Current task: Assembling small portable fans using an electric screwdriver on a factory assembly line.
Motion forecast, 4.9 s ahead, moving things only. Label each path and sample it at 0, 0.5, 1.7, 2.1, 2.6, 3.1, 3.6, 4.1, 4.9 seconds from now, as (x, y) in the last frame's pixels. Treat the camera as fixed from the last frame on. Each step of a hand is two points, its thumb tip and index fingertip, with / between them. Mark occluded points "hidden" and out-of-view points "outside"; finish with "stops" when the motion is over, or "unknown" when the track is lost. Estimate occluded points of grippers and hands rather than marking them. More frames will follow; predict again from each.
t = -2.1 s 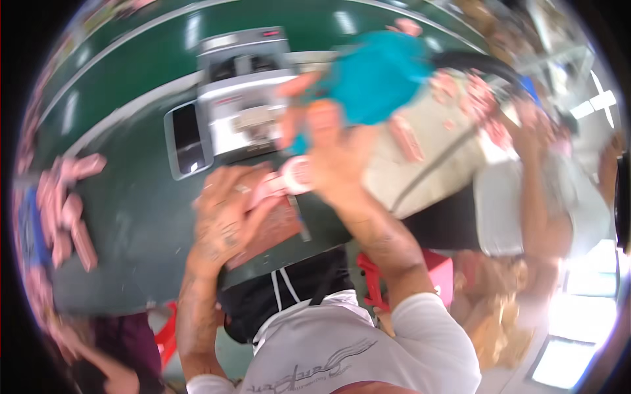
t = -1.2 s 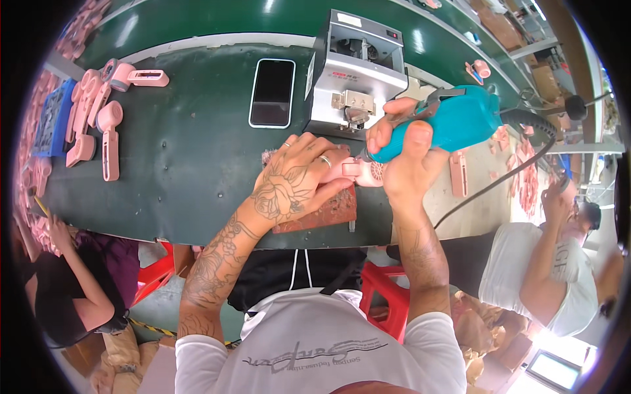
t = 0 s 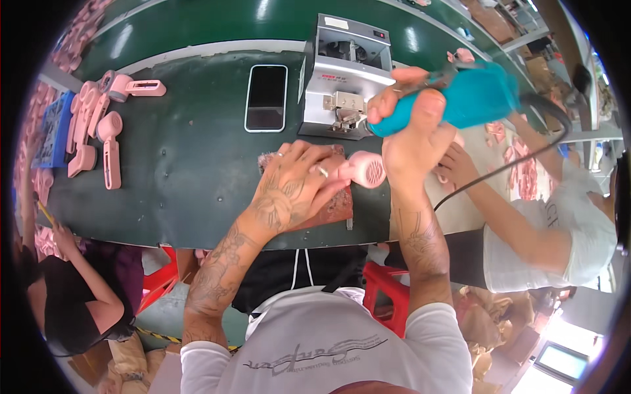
teal electric screwdriver: (454, 100) (472, 142) (466, 187) (473, 223) (500, 211) (470, 241) (442, 240) (452, 226) (403, 128)
pink handheld fan: (347, 170) (345, 184) (301, 191) (306, 196) (324, 191) (355, 196) (370, 193) (347, 194) (349, 201)
pink fan handle cover: hidden hidden (332, 232) (338, 238) (351, 226) (370, 235) (362, 222) (349, 229) (381, 225)
left hand: (337, 185)/(340, 161) (338, 196)/(342, 176) (325, 200)/(340, 193) (335, 211)/(345, 208) (349, 202)/(358, 192) (370, 217)/(372, 201) (371, 219)/(368, 202) (343, 210)/(352, 194) (329, 214)/(349, 194)
right hand: (429, 95)/(391, 77) (464, 154)/(417, 100) (468, 195)/(421, 161) (440, 215)/(422, 169) (492, 224)/(454, 164) (473, 293)/(447, 213) (480, 284)/(446, 230) (483, 260)/(453, 186) (373, 237)/(378, 207)

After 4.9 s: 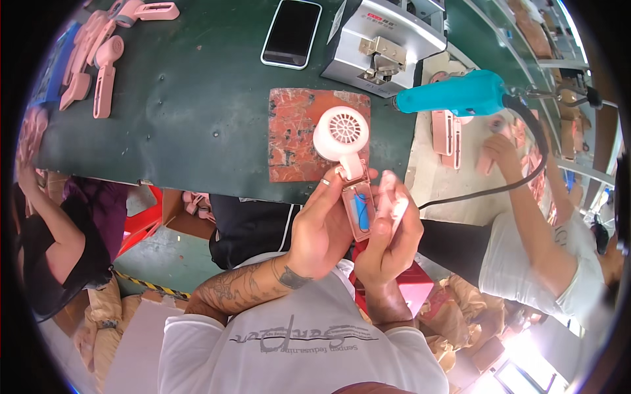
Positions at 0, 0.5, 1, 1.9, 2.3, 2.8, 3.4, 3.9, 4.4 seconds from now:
teal electric screwdriver: (452, 96) (452, 96) (452, 96) (452, 96) (452, 96) (452, 96) (446, 112) (471, 224) (469, 212)
pink handheld fan: (350, 167) (347, 174) (359, 236) (485, 178) stops
pink fan handle cover: (392, 205) (389, 213) (429, 277) (476, 225) (366, 262) hidden hidden hidden hidden
pink handheld fan: (441, 123) (441, 123) (441, 123) (441, 123) (441, 123) (441, 123) (441, 123) (431, 103) (445, 131)
left hand: (333, 178)/(361, 160) (339, 187)/(360, 169) (397, 283)/(409, 252) (383, 299)/(426, 286) (361, 166)/(364, 164) (358, 174)/(366, 172) (378, 137)/(379, 119) (441, 122)/(417, 98) (432, 143)/(429, 127)
right hand: (380, 217)/(393, 183) (395, 218)/(411, 198) (398, 269)/(439, 247) (476, 224)/(467, 217) (370, 261)/(372, 251) (497, 214)/(502, 208) (466, 129)/(427, 92) (480, 248)/(457, 199) (443, 205)/(455, 191)

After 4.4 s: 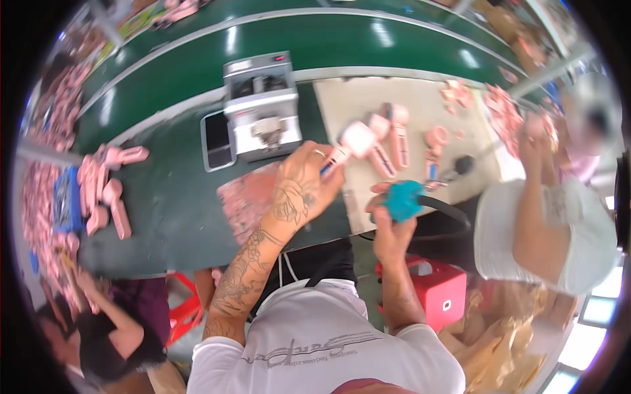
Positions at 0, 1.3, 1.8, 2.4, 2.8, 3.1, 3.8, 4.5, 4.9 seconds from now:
teal electric screwdriver: (402, 201) (288, 112) (286, 121) (280, 94) (296, 127) (296, 138) (307, 142) (390, 224) (389, 233)
pink handheld fan: (344, 151) (282, 175) (282, 178) (281, 177) (284, 175) (281, 176) (278, 188) (123, 206) (123, 206)
pink handheld fan: (380, 144) (380, 144) (380, 144) (380, 144) (380, 144) (380, 144) (380, 144) (380, 144) (359, 139)
left hand: (338, 166)/(330, 156) (283, 189)/(275, 167) (283, 190)/(275, 171) (274, 188)/(274, 169) (274, 185)/(273, 169) (273, 187)/(272, 171) (275, 196)/(273, 181) (313, 176)/(296, 160) (364, 153)/(346, 145)
right hand: (374, 208)/(383, 190) (270, 119)/(270, 116) (272, 130)/(275, 135) (263, 99)/(263, 98) (279, 130)/(279, 128) (278, 144)/(279, 140) (291, 146)/(281, 135) (367, 239)/(358, 204) (365, 246)/(367, 215)

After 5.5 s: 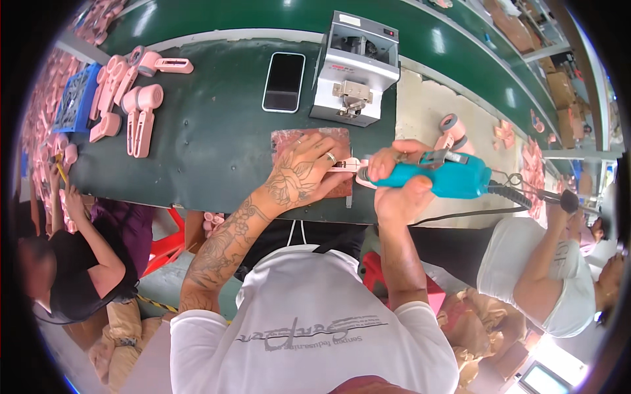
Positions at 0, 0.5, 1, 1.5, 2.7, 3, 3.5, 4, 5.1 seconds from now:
teal electric screwdriver: (434, 175) (423, 155) (422, 157) (437, 102) (405, 108) (416, 93) (422, 108) (410, 133) (440, 234)
pink handheld fan: (350, 165) (346, 169) (347, 169) (348, 159) (346, 151) (345, 149) (347, 152) (344, 151) (142, 117)
left hand: (344, 174)/(343, 156) (347, 174)/(343, 158) (345, 176)/(337, 162) (342, 160)/(340, 144) (343, 163)/(336, 142) (341, 160)/(339, 139) (335, 157)/(343, 137) (336, 157)/(343, 138) (380, 154)/(373, 132)
right hand: (428, 190)/(395, 143) (410, 164)/(382, 124) (404, 164)/(377, 125) (420, 96)/(395, 76) (374, 107)/(365, 112) (387, 82)/(374, 79) (392, 102)/(379, 96) (383, 131)/(373, 126) (423, 249)/(407, 202)

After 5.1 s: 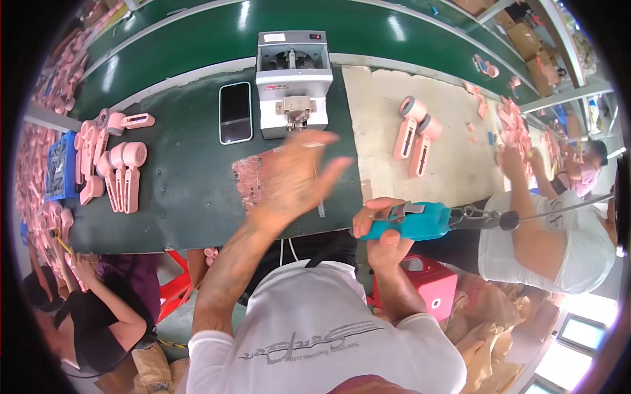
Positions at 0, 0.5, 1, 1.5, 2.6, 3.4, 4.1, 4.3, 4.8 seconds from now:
teal electric screwdriver: (409, 222) (415, 227) (374, 106) (321, 78) (329, 96) (346, 114) (327, 122) (388, 154) (346, 187)
pink handheld fan: (407, 126) (398, 126) (303, 175) (295, 163) (298, 163) (299, 161) (291, 167) (297, 187) (136, 185)
left hand: (332, 159)/(321, 139) (392, 138)/(386, 128) (290, 174)/(296, 159) (297, 174)/(292, 151) (299, 174)/(290, 151) (287, 173)/(291, 150) (285, 173)/(286, 151) (278, 200)/(281, 185) (241, 180)/(230, 151)
right hand: (392, 242)/(369, 199) (397, 244)/(379, 207) (344, 108)/(329, 95) (292, 85)/(292, 86) (301, 102)/(300, 109) (311, 120)/(306, 115) (294, 138)/(297, 134) (356, 162)/(331, 142) (328, 214)/(295, 168)

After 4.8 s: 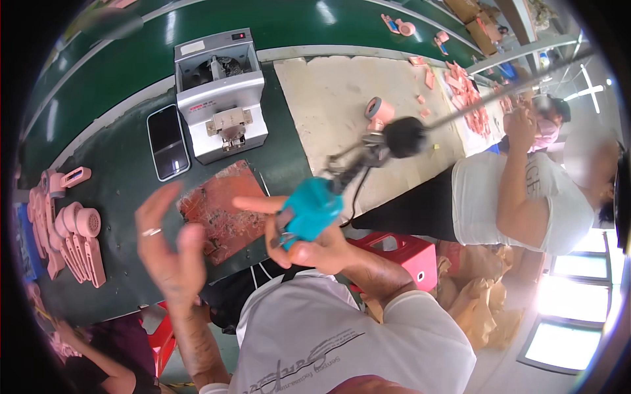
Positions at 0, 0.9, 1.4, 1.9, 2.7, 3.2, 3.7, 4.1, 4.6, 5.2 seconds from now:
teal electric screwdriver: (310, 211) (435, 205) (404, 189) (280, 83) (285, 107) (264, 112) (264, 74) (299, 114) (305, 135) (364, 124)
pink handheld fan: (378, 118) (374, 126) (319, 159) (260, 175) (259, 176) (244, 183) (260, 178) (261, 176) (261, 174) (246, 201)
left hand: (191, 224)/(171, 193) (385, 141)/(362, 122) (309, 176)/(304, 165) (253, 195)/(243, 172) (253, 194)/(241, 170) (247, 196)/(230, 178) (245, 197)/(243, 175) (243, 196)/(238, 172) (244, 192)/(240, 172) (232, 221)/(230, 210)
right hand: (298, 254)/(247, 196) (431, 222)/(397, 181) (400, 202)/(375, 171) (244, 93)/(230, 88) (249, 125)/(240, 119) (229, 136)/(232, 144) (232, 85)/(229, 86) (259, 125)/(247, 123) (254, 165)/(252, 160) (333, 129)/(302, 113)

